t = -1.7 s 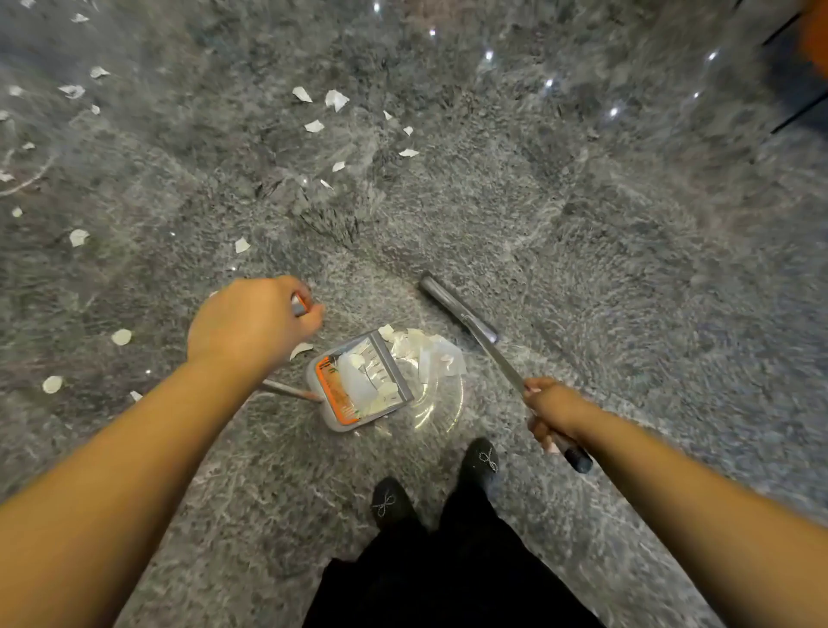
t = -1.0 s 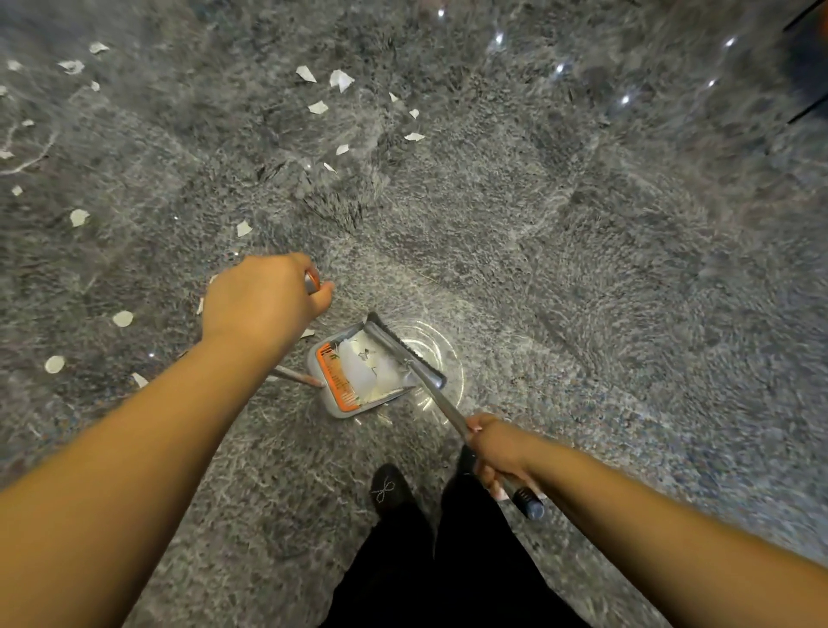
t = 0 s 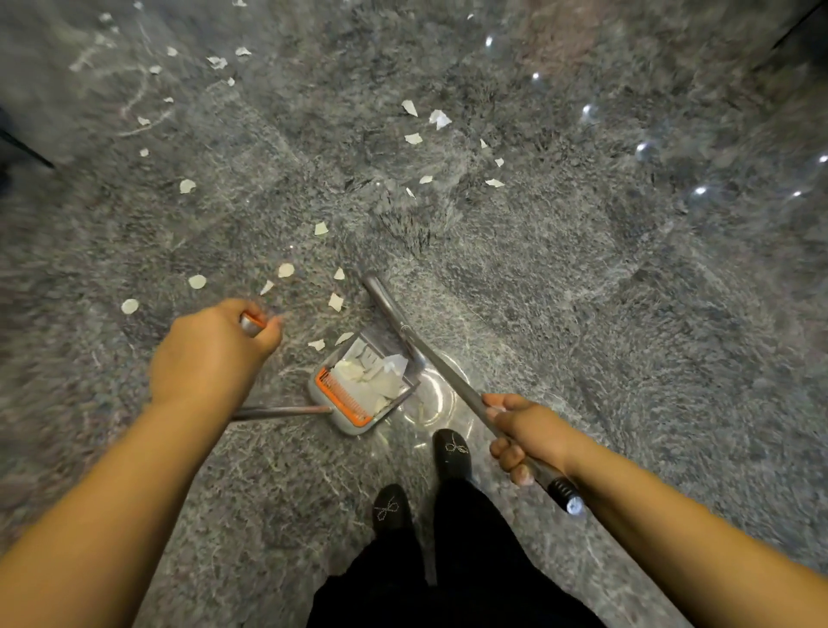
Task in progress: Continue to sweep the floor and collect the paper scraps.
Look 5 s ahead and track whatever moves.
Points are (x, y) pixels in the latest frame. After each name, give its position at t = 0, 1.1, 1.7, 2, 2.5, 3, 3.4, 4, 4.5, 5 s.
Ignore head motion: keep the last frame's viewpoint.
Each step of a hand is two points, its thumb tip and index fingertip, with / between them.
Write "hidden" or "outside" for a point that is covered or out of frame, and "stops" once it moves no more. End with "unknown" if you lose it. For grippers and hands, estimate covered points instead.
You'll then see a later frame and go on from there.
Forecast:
grey broom with metal handle: (424, 348) (342, 249) (263, 345) (257, 342) (224, 287) (206, 247) (229, 182) (228, 173) (174, 253) (122, 359)
grey and orange long-handled dustpan: (361, 383) (232, 353) (196, 370) (190, 381) (151, 390) (107, 373) (97, 303) (108, 278) (95, 303) (94, 350)
pile of white paper scraps: (370, 378) (241, 343) (201, 361) (195, 369) (158, 373) (109, 360) (102, 291) (113, 268) (104, 292) (97, 338)
left hand: (281, 316)/(266, 324) (120, 310)/(105, 328) (91, 323)/(76, 343) (82, 336)/(67, 357) (6, 372)/outside outside outside outside outside outside
right hand: (488, 410)/(480, 402) (389, 255)/(378, 256) (328, 336)/(311, 338) (332, 334)/(320, 338) (302, 283)/(289, 285) (268, 243)/(253, 243) (271, 176)/(267, 183) (270, 170)/(262, 173) (232, 251)/(214, 259) (203, 349)/(179, 352)

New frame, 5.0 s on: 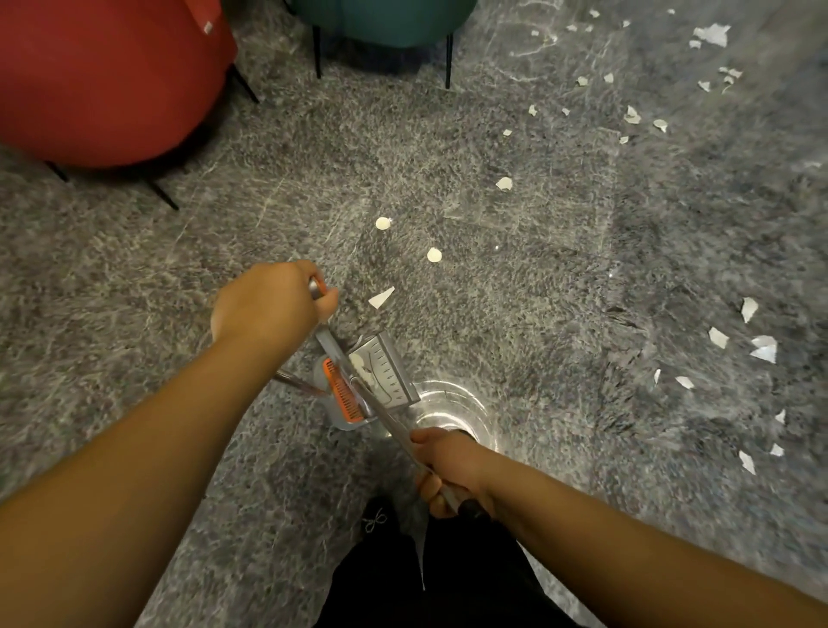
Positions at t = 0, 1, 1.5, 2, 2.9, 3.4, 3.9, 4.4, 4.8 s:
grey broom with metal handle: (367, 396) (358, 432) (374, 367) (363, 257) (481, 212) (455, 191) (377, 221) (422, 221) (394, 168)
grey and orange long-handled dustpan: (364, 382) (319, 438) (274, 423) (283, 297) (413, 171) (380, 162) (269, 183) (270, 175) (283, 138)
pile of white paper scraps: (375, 374) (319, 434) (282, 416) (290, 289) (418, 167) (386, 158) (276, 179) (275, 171) (289, 133)
left hand: (336, 281)/(315, 288) (264, 331)/(248, 338) (171, 354)/(162, 368) (171, 266)/(158, 281) (296, 126)/(284, 134) (247, 87)/(232, 103) (128, 112)/(112, 128) (143, 113)/(137, 122) (177, 80)/(164, 90)
right hand: (418, 456)/(405, 449) (443, 502)/(422, 485) (452, 416)/(436, 405) (410, 288)/(405, 276) (543, 252)/(525, 252) (515, 238)/(508, 233) (433, 255)/(428, 254) (465, 261)/(468, 261) (444, 214)/(441, 213)

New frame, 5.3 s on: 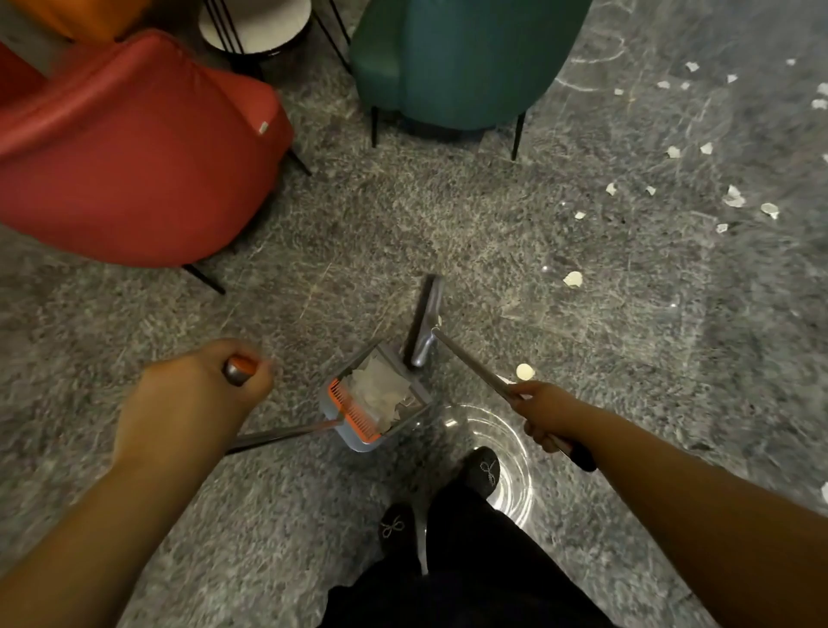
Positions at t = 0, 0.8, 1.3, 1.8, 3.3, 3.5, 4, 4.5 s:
grey broom with metal handle: (453, 346) (679, 407) (741, 353) (674, 228) outside outside outside outside
grey and orange long-handled dustpan: (374, 395) (605, 337) (688, 268) (660, 147) outside outside outside outside
pile of white paper scraps: (382, 388) (613, 336) (695, 267) (666, 146) outside outside outside outside
round white paper scrap: (433, 322) (433, 322) (433, 322) (433, 322) (433, 322) (433, 322) (433, 322) outside
triangular white paper scrap: (508, 392) (508, 392) (508, 392) (508, 392) (508, 392) (508, 392) (508, 392) (677, 456)
left hand: (269, 363)/(258, 370) (543, 267)/(531, 268) (625, 176)/(610, 181) (613, 59)/(608, 50) outside outside outside outside
right hand: (513, 398)/(503, 391) (741, 504)/(726, 491) (756, 453)/(753, 442) (682, 298)/(678, 296) outside outside outside (804, 559)/(797, 560)

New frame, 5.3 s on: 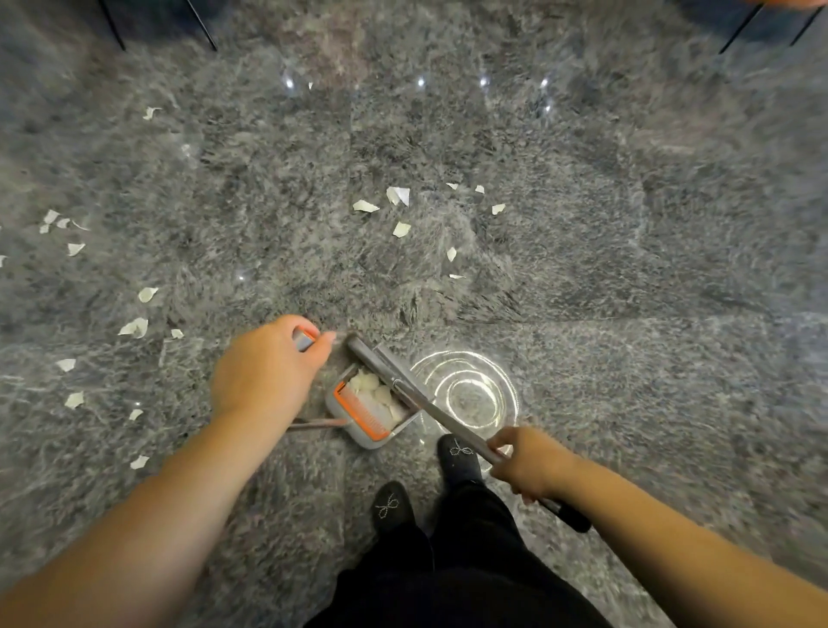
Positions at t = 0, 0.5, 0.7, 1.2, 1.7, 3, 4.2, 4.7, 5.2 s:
grey broom with metal handle: (419, 399) (522, 327) (599, 288) (795, 161) outside outside outside outside outside
grey and orange long-handled dustpan: (371, 400) (512, 300) (611, 248) outside outside outside outside outside outside
pile of white paper scraps: (374, 395) (510, 297) (610, 243) outside outside outside outside outside outside
left hand: (332, 327)/(316, 339) (483, 265)/(460, 271) (589, 199)/(562, 207) outside/(803, 41) outside outside outside outside outside
right hand: (494, 470)/(486, 446) (576, 412)/(572, 394) (650, 367)/(646, 351) outside outside outside outside outside outside

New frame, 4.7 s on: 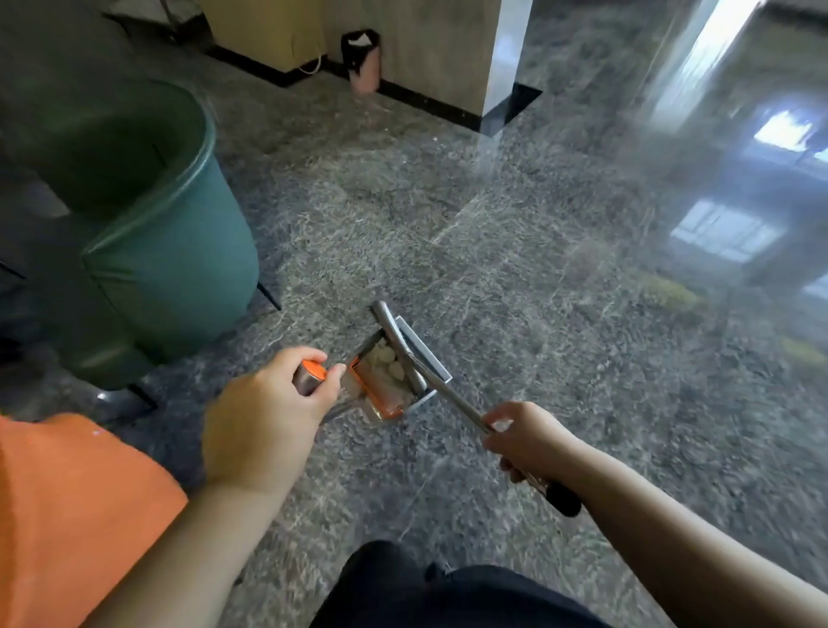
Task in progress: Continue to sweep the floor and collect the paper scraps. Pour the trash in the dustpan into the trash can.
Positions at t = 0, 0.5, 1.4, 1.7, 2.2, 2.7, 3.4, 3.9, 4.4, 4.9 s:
grey broom with metal handle: (428, 374) (409, 197) (406, 51) (396, 23) outside outside outside outside outside outside
grey and orange long-handled dustpan: (395, 372) (386, 161) (391, 15) outside outside outside outside outside outside outside
pile of white paper scraps: (391, 365) (382, 160) (389, 15) outside outside outside outside outside outside outside
left hand: (339, 374)/(322, 366) (357, 144)/(341, 146) (376, 4)/(366, 5) outside outside outside outside outside outside outside
right hand: (492, 440)/(480, 432) (454, 229)/(447, 229) (437, 65)/(433, 67) (423, 35)/(419, 38) outside/(413, 1) outside outside outside outside outside

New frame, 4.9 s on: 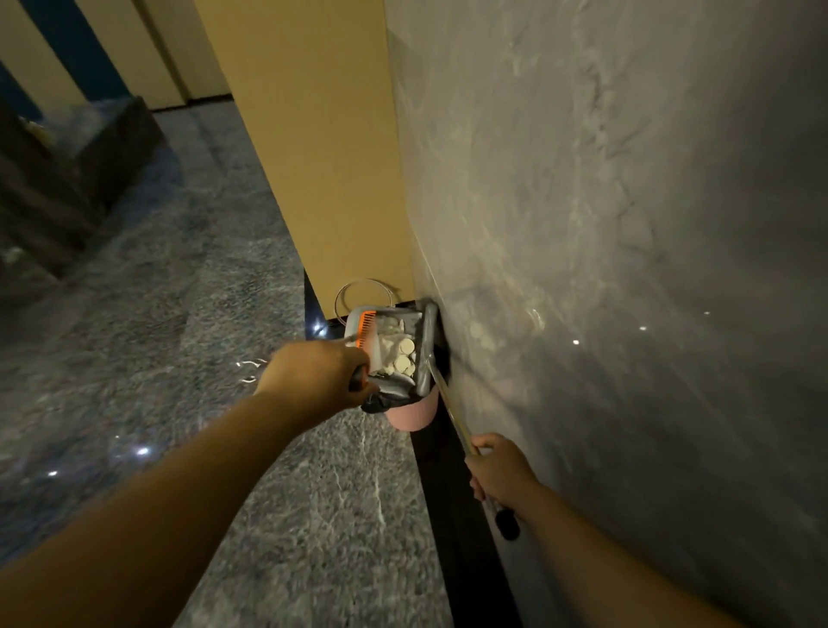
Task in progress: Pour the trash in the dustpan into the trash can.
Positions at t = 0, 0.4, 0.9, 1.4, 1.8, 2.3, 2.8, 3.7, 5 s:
pile of white paper scraps: (399, 355) (399, 353) (396, 354) (405, 359) (406, 364) (404, 370) (404, 371) (402, 373) hidden
left hand: (377, 379)/(356, 376) (396, 388)/(368, 382) (373, 365)/(356, 351) (381, 372)/(364, 358) (378, 386)/(366, 372) (370, 368)/(354, 353) (358, 354)/(341, 346) (350, 341)/(332, 330) (347, 341)/(324, 341)
right hand: (473, 460)/(470, 448) (473, 463)/(469, 447) (463, 461)/(461, 451) (461, 465)/(461, 453) (454, 456)/(452, 442) (448, 456)/(455, 430) (454, 455)/(451, 443) (460, 457)/(465, 444) (450, 454)/(454, 451)

